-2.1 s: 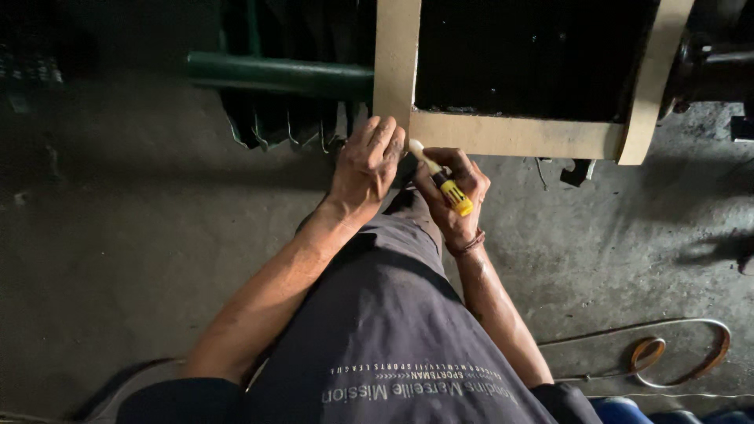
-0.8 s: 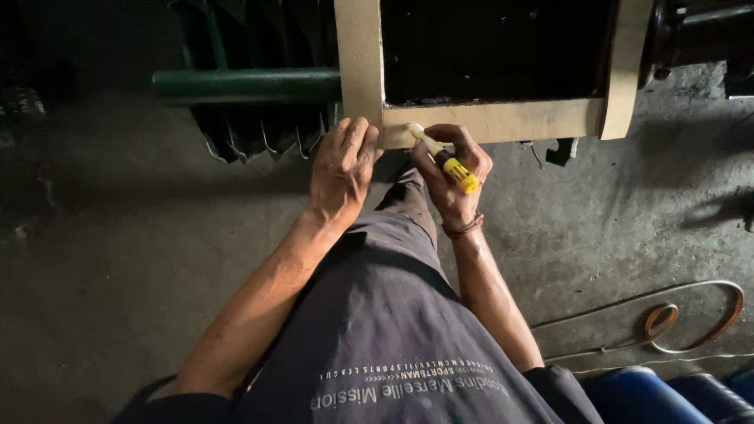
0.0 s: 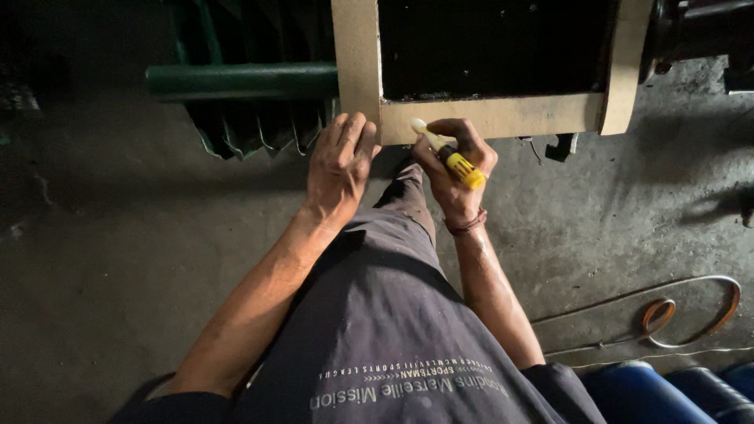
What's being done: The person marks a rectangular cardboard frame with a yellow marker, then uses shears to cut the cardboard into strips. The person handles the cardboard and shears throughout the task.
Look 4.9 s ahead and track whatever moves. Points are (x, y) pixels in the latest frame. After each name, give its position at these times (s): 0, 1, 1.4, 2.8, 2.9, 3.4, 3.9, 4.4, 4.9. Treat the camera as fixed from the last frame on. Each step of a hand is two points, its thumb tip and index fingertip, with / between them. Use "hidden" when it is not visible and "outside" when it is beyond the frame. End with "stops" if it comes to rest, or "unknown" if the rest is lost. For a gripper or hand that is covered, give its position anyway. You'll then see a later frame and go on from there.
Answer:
yellow marker with white tip: (449, 154) (460, 156) (409, 101) (416, 113) (412, 114) (412, 98) (412, 115) (563, 211) (590, 198)
left hand: (377, 146)/(370, 124) (379, 160)/(374, 123) (384, 172)/(380, 123) (375, 180)/(377, 124) (376, 180)/(376, 122) (377, 178)/(377, 120) (377, 178)/(376, 123) (384, 162)/(375, 125) (512, 151)/(523, 134)
right hand: (421, 137)/(434, 128) (427, 138)/(438, 129) (375, 97)/(388, 83) (378, 106)/(396, 90) (376, 109)/(394, 93) (374, 95)/(391, 80) (385, 109)/(398, 92) (540, 187)/(549, 189) (571, 173)/(581, 173)

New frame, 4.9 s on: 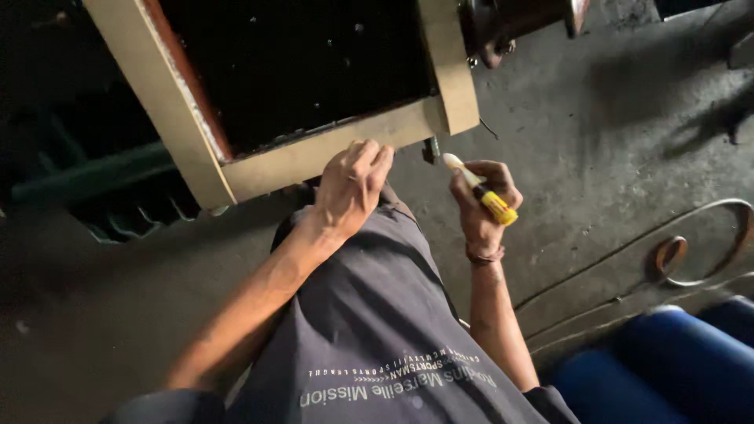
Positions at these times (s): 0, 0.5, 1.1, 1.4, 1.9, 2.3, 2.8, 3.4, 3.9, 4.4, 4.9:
yellow marker with white tip: (481, 190) (437, 160) (448, 166) (436, 151) (451, 164) (449, 162) (506, 157) (472, 83) (479, 86) (480, 84) (530, 101)
left hand: (383, 167)/(387, 150) (378, 181)/(381, 140) (370, 187)/(383, 137) (369, 187)/(383, 139) (373, 187)/(385, 139) (372, 186)/(384, 140) (370, 181)/(384, 136) (418, 135)/(425, 83) stops
right hand: (456, 170)/(467, 167) (410, 147)/(424, 137) (422, 150)/(437, 143) (412, 141)/(427, 134) (422, 149)/(438, 142) (421, 145)/(435, 139) (475, 137)/(488, 132) (444, 71)/(455, 64) (450, 76)/(463, 68) (448, 73)/(459, 66) (495, 92)/(505, 84)

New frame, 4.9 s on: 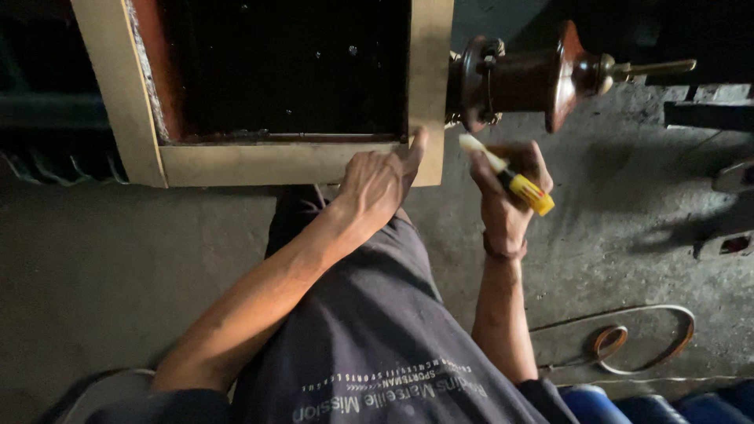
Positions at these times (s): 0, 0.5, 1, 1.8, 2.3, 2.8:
yellow marker with white tip: (507, 175) (360, 200) outside outside outside outside
left hand: (396, 172)/(418, 126) (311, 219)/(303, 191) outside outside outside outside
right hand: (474, 156)/(487, 152) (323, 207)/(327, 191) (57, 240)/(44, 211) outside outside outside

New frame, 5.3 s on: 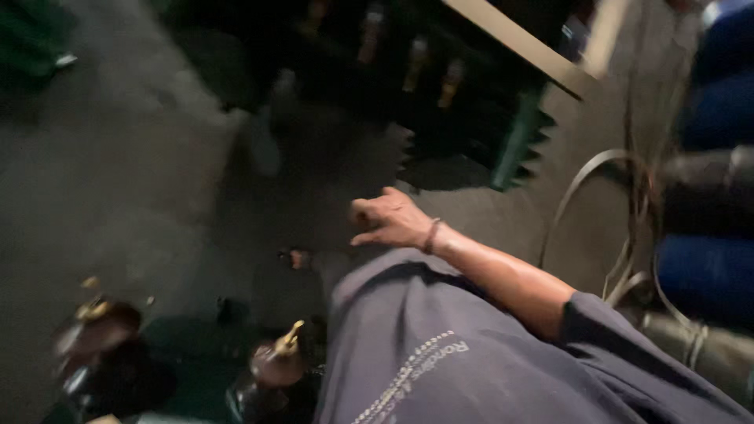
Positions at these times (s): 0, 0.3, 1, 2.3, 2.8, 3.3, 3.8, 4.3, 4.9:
metal shears: hidden hidden (568, 194) (683, 3) outside outside outside outside (539, 195)
tan cardboard strip: (604, 29) (604, 29) (604, 29) (604, 29) (604, 29) outside outside outside outside
right hand: (357, 244)/(364, 223) (418, 204)/(420, 184) (566, 216)/(575, 206) (658, 36)/(675, 13) outside outside outside outside (566, 180)/(552, 184)

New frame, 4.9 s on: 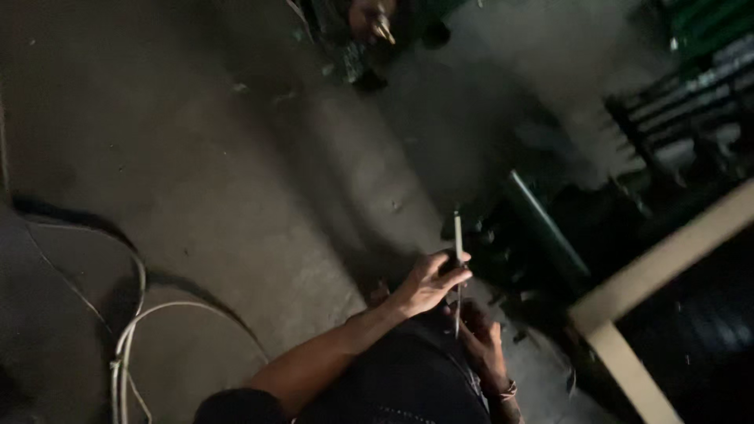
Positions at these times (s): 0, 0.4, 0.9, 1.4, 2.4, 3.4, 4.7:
yellow marker with white tip: hidden hidden outside outside (441, 93) outside outside
metal shears: (458, 269) (392, 155) outside outside hidden hidden hidden
left hand: (469, 273)/(471, 259) (381, 166)/(382, 166) (341, 107)/(342, 100) (302, 70)/(306, 70) (418, 112)/(430, 115) outside outside
right hand: (452, 316)/(450, 303) (401, 185)/(400, 186) outside outside (423, 177)/(433, 179) outside outside

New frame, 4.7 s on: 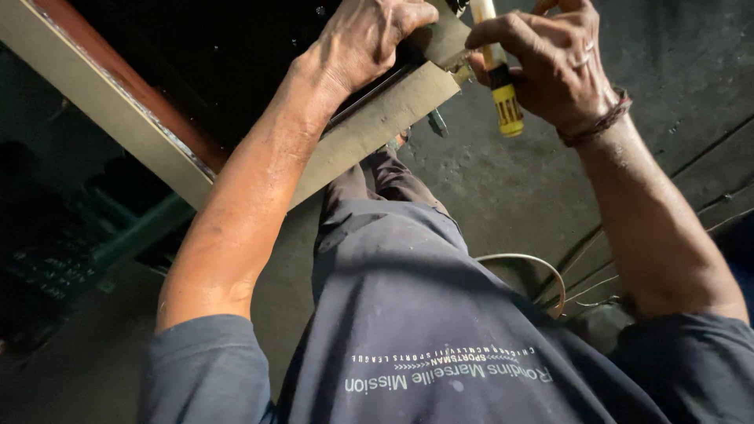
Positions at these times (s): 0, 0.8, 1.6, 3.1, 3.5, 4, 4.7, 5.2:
yellow marker with white tip: (497, 68) (518, 164) (512, 183) (455, 124) (450, 121) (457, 118) (438, 100) (445, 109)
tan cardboard strip: (447, 35) (452, 60) (443, 53) outside outside outside stops
left hand: (408, 24)/(422, 21) (438, 37)/(440, 23) (413, 12)/(429, 18) (452, 55)/(454, 49) (445, 67)/(466, 51) (461, 58)/(483, 44) (456, 62)/(486, 46) (456, 63)/(489, 44)
right hand: (486, 65)/(495, 49) (485, 145)/(501, 136) (470, 164)/(493, 156) (420, 122)/(441, 106) (423, 119)/(444, 101) (431, 121)/(461, 105) (419, 111)/(449, 83) (436, 113)/(459, 97)

